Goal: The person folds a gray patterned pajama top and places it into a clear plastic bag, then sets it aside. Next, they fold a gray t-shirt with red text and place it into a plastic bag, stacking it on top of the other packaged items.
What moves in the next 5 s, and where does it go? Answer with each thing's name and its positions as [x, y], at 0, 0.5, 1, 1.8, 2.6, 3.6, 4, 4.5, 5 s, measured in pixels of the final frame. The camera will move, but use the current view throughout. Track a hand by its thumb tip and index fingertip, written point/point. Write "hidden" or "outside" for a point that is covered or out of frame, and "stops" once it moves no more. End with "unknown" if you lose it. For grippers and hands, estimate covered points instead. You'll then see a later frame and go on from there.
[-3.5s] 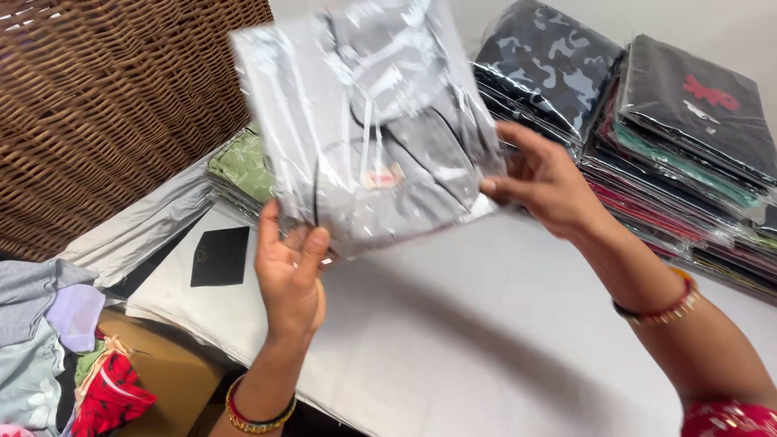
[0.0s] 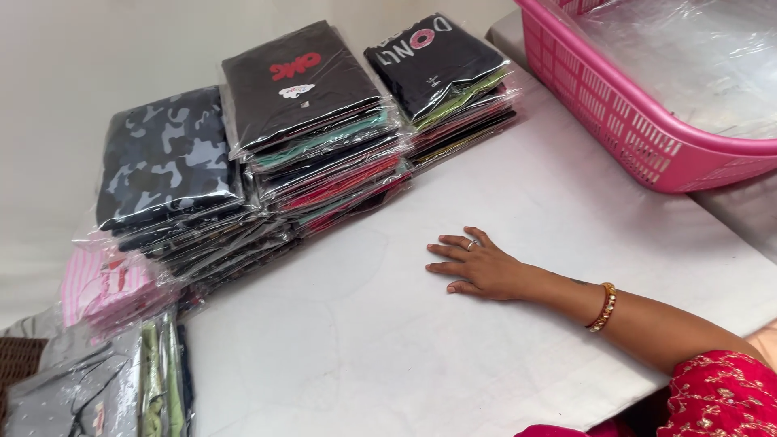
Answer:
gray t-shirt with red and black text: hidden hidden hidden [417, 276] [408, 279] [405, 297] [356, 273] [276, 238] [413, 312]
right hand: [446, 291]/[428, 268] [445, 285]/[427, 262] [448, 289]/[427, 265] [463, 258]/[448, 248] [489, 223]/[489, 219] [478, 260]/[476, 240] [518, 190]/[515, 174] [554, 54]/[564, 48] [605, 249]/[593, 243]

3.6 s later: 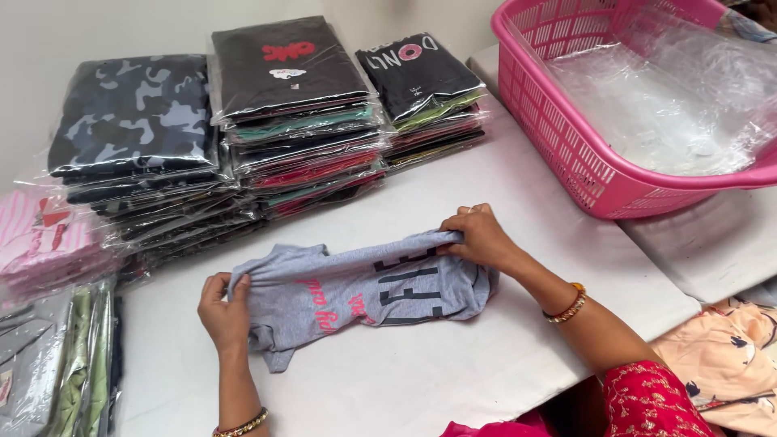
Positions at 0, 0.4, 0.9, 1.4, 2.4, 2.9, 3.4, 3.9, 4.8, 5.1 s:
gray t-shirt with red and black text: [368, 289] [326, 254] [254, 205] [374, 306] [360, 282] [385, 296] [379, 296] [380, 303] [382, 288] [388, 296]
left hand: [250, 279]/[244, 286] [96, 271]/[78, 277] [16, 266]/outside outside/[257, 414] [222, 417]/[206, 377] [209, 390]/[200, 356] [211, 276]/[206, 275] [214, 272]/[209, 269] [224, 286]/[210, 258] [260, 381]/[244, 354]
right hand: [441, 256]/[441, 237] [484, 190]/[483, 175] [526, 70]/[534, 65] [552, 255]/[542, 249] [521, 225]/[509, 199] [512, 224]/[497, 202] [436, 191]/[428, 175] [443, 187]/[434, 172] [456, 169]/[449, 159] [453, 218]/[442, 207]

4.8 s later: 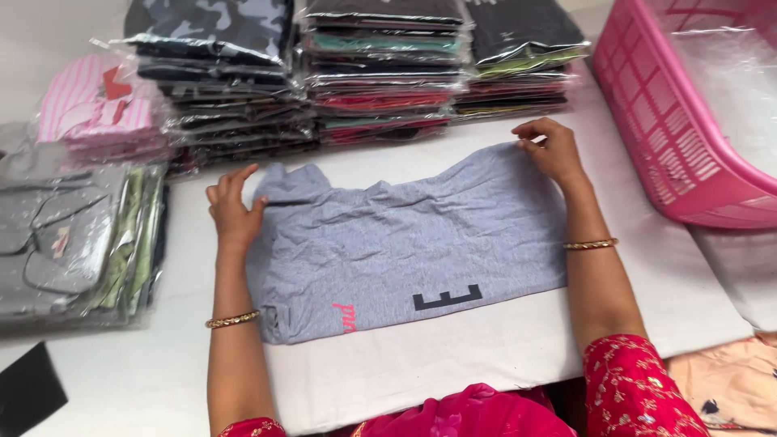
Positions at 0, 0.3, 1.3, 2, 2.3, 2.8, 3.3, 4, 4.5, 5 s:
gray t-shirt with red and black text: [413, 245] [418, 254] [406, 256] [402, 269] [393, 264] [410, 272] [410, 272] [410, 275] [411, 273] [422, 289]
left hand: [262, 203]/[255, 172] [280, 301]/[270, 272] [271, 357]/[250, 326] [266, 370]/[243, 344] [264, 384]/[245, 351] [290, 354]/[271, 322] [308, 317]/[297, 271] [283, 193]/[270, 193] [271, 181]/[264, 174] [266, 339]/[273, 322]
right hand: [520, 144]/[516, 132] [505, 193]/[497, 179] [500, 244]/[488, 220] [580, 255]/[577, 207] [591, 257]/[585, 219] [568, 260]/[567, 219] [489, 191]/[480, 166] [502, 168]/[498, 159] [504, 166]/[506, 157] [564, 224]/[551, 218]

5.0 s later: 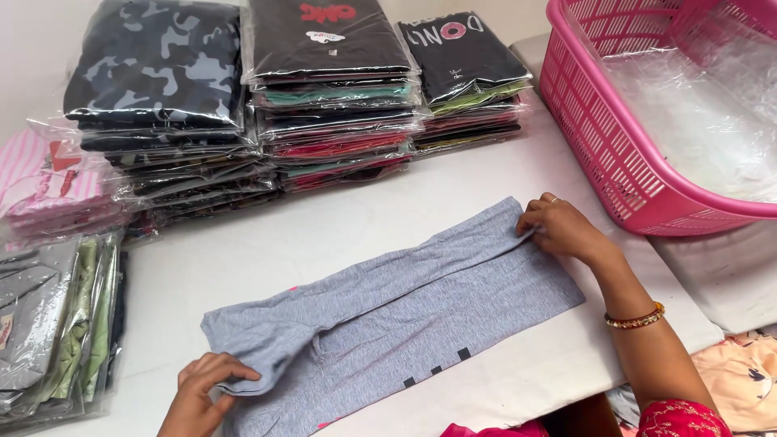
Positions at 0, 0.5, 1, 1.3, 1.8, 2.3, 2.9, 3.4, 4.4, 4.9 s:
gray t-shirt with red and black text: [401, 318] [410, 323] [396, 266] [402, 264] [402, 264] [402, 264] [408, 268] [401, 276] [395, 275] [394, 272]
left hand: [244, 389]/[251, 369] [247, 324]/[231, 303] [226, 251]/[207, 240] [336, 270]/[322, 229] [257, 252]/[241, 234] [250, 239]/[250, 221] [211, 272]/[214, 258] [214, 275]/[210, 251] [226, 275]/[222, 254] [227, 273]/[219, 254]
right hand: [536, 234]/[524, 229] [500, 219]/[502, 203] [512, 179]/[515, 158] [439, 247]/[429, 203] [475, 199]/[476, 162] [465, 209]/[457, 177] [442, 230]/[436, 203] [295, 336]/[274, 327] [330, 314]/[294, 288] [322, 287]/[302, 281]

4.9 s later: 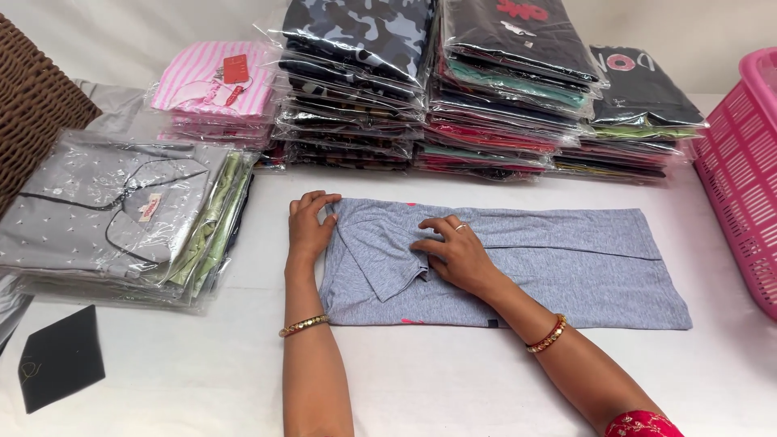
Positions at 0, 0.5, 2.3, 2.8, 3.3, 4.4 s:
gray t-shirt with red and black text: [500, 265] [502, 268] [552, 273] [552, 273] [552, 273] [513, 261]
right hand: [431, 255]/[417, 243] [441, 232]/[428, 225] [412, 274]/[408, 233] [451, 258]/[449, 217] [639, 245]/[649, 224] [640, 305]/[624, 268]

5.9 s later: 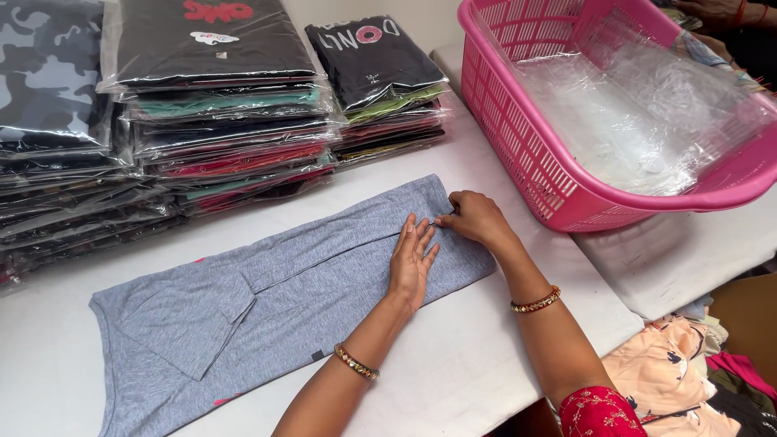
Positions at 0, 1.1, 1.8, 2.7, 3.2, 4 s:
gray t-shirt with red and black text: [297, 303] [275, 317] [281, 308] [242, 327] [232, 333] [219, 333]
left hand: [409, 226]/[412, 214] [392, 213]/[399, 196] [441, 243]/[440, 235] [360, 258]/[355, 235] [363, 301]/[331, 251] [137, 415]/[71, 390]
right hand: [437, 223]/[455, 215] [394, 269]/[389, 221] [430, 219]/[428, 199] [365, 236]/[343, 220] [335, 221]/[322, 217] [134, 298]/[121, 283]

